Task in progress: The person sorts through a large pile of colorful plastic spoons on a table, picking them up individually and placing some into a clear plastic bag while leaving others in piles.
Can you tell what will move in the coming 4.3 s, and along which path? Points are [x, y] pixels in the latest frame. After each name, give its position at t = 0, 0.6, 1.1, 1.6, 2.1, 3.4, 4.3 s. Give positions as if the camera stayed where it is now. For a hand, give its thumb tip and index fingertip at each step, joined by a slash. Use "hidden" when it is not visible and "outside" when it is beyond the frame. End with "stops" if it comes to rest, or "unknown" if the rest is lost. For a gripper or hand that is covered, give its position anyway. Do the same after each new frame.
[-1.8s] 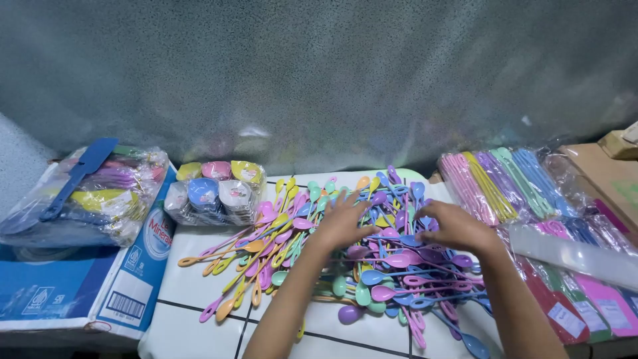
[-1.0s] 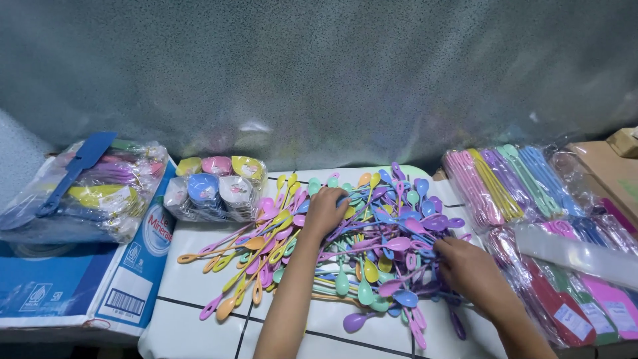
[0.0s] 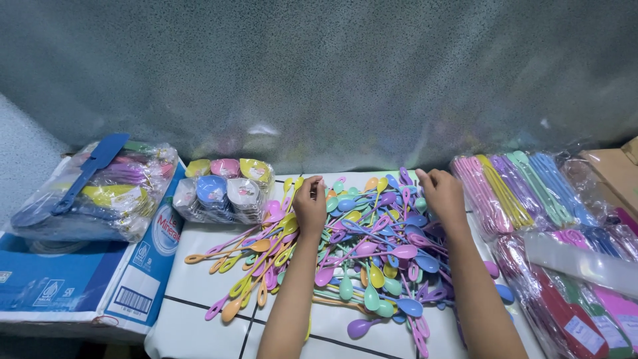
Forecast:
pink long-handled plastic spoon: hidden hidden hidden hidden hidden [408, 215] [384, 187]
stack of clear plastic bags: [583, 264] [583, 264] [583, 264] [583, 264] [583, 264] [583, 264] [563, 258]
left hand: [320, 183]/[321, 179] [325, 184]/[327, 181] [330, 187]/[332, 184] [332, 189]/[335, 187] [332, 189]/[334, 187] [359, 208]/[359, 207] [338, 188]/[338, 186]
right hand: [418, 171]/[422, 187] [398, 177]/[400, 177] [424, 188]/[431, 185] [407, 197]/[405, 181] [438, 254]/[442, 253] [381, 221]/[367, 212] [571, 287]/[576, 225]

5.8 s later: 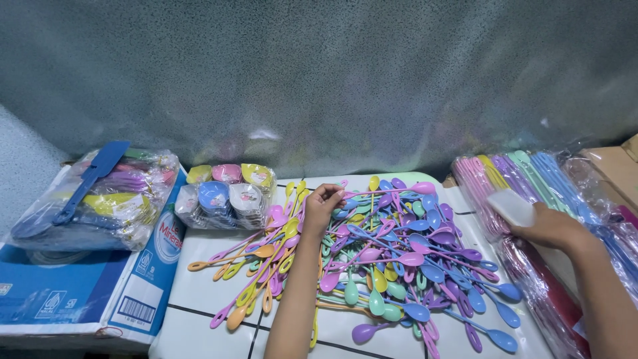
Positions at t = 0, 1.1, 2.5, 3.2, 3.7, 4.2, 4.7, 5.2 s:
pink long-handled plastic spoon: [387, 191] [384, 192] [373, 192] [381, 195] [374, 192] [381, 193] [399, 195] [360, 194]
stack of clear plastic bags: [516, 211] [559, 251] stops
left hand: [343, 192]/[343, 190] [340, 191]/[337, 187] [323, 182]/[340, 184] [338, 192]/[336, 186] [327, 184]/[328, 186] [336, 188]/[336, 191] [360, 203]/[358, 204] [317, 184]/[318, 184]
right hand: [509, 232]/[528, 213] [428, 214]/[426, 212] [421, 190]/[424, 187] [408, 193]/[425, 187] [413, 196]/[419, 186] [429, 193]/[435, 191] [385, 199]/[452, 180] [402, 193]/[409, 198]

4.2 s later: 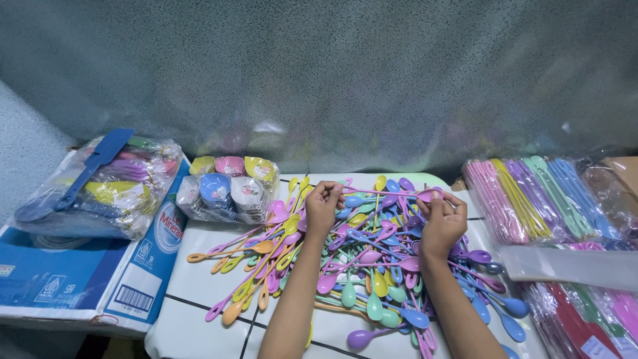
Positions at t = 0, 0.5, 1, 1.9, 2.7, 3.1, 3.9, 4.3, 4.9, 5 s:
pink long-handled plastic spoon: [387, 193] [405, 197] [365, 193] [375, 192] [397, 197] [370, 191] [353, 190] [371, 189] [401, 197] [400, 197]
left hand: [340, 185]/[341, 189] [364, 203]/[362, 204] [322, 181]/[322, 180] [327, 184]/[333, 185] [352, 199]/[362, 191] [319, 181]/[324, 171] [333, 183]/[309, 171] [320, 182]/[327, 179] [359, 205]/[369, 195] [357, 203]/[367, 193]
right hand: [436, 196]/[443, 194] [390, 200]/[462, 184] [408, 195]/[415, 200] [422, 194]/[426, 194] [415, 191]/[450, 189] [421, 193]/[418, 197] [400, 201]/[398, 198] [417, 202]/[424, 189] [395, 199]/[456, 181] [401, 196]/[452, 181]

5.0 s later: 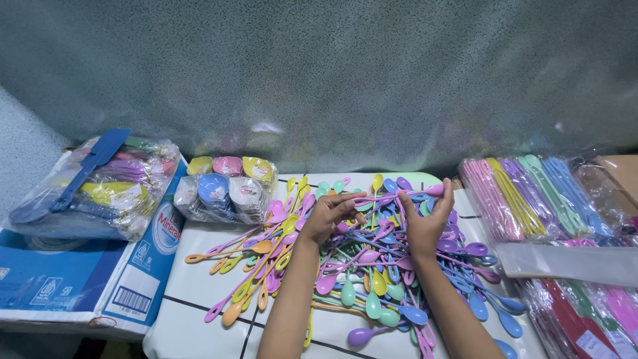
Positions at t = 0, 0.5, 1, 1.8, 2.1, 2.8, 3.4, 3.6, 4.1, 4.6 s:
pink long-handled plastic spoon: [397, 196] [381, 189] [384, 189] [370, 189] [347, 191] [356, 191] [383, 191] [384, 190] [379, 192] [371, 192]
left hand: [355, 203]/[364, 193] [329, 182]/[340, 177] [335, 187]/[343, 179] [324, 182]/[323, 177] [349, 190]/[300, 174] [314, 180]/[311, 180] [334, 185]/[336, 178] [331, 183]/[337, 181] [325, 181]/[336, 176] [331, 185]/[334, 180]
right hand: [398, 195]/[448, 180] [423, 195]/[432, 186] [423, 192]/[432, 187] [417, 192]/[418, 196] [387, 202]/[391, 207] [400, 198]/[403, 197] [414, 192]/[434, 194] [428, 194]/[436, 191] [414, 195]/[434, 192] [423, 197]/[425, 193]

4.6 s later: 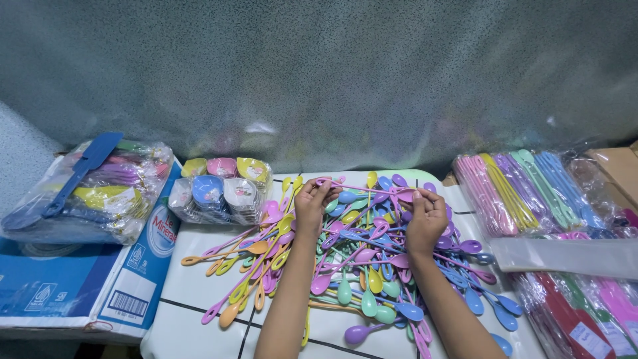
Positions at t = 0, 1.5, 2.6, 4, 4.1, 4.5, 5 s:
pink long-handled plastic spoon: [367, 189] [367, 192] [367, 192] [370, 195] [373, 193] [373, 190] [384, 187]
left hand: [327, 183]/[329, 178] [350, 194]/[328, 197] [351, 193]/[334, 187] [347, 191]/[335, 186] [335, 185]/[334, 182] [322, 182]/[326, 185] [331, 187]/[333, 188]
right hand: [418, 194]/[420, 190] [384, 198]/[401, 203] [383, 195]/[396, 194] [388, 199]/[403, 190] [390, 197]/[407, 189] [426, 185]/[413, 188] [420, 188]/[416, 184]

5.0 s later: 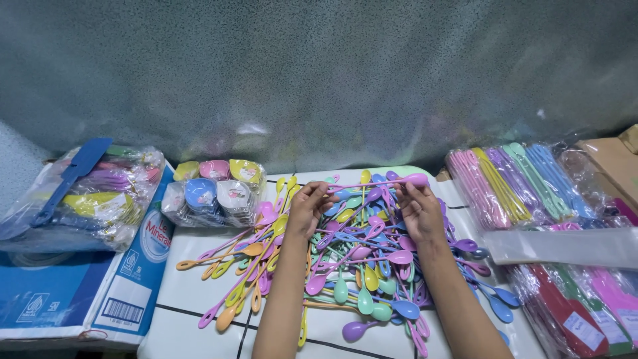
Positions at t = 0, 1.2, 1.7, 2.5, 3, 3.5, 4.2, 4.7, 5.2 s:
pink long-handled plastic spoon: [376, 183] [356, 187] [342, 186] [353, 236] [350, 232] [350, 245] [342, 233] [339, 229] [338, 220]
single clear plastic bag: hidden hidden hidden [375, 192] [368, 184] [367, 185] [385, 174] [375, 183] [373, 183]
left hand: [324, 185]/[326, 186] [312, 182]/[308, 179] [309, 182]/[313, 186] [341, 195]/[345, 196] [337, 192]/[339, 192] [347, 200]/[344, 202] [323, 189]/[323, 191] [315, 186]/[315, 189] [309, 185]/[311, 186]
right hand: [411, 183]/[407, 179] [487, 222]/[466, 223] [453, 199]/[447, 198] [354, 199]/[357, 212] [357, 196]/[349, 187] [368, 190]/[364, 174] [397, 182]/[416, 160] [421, 179]/[466, 160] [433, 173]/[438, 171]

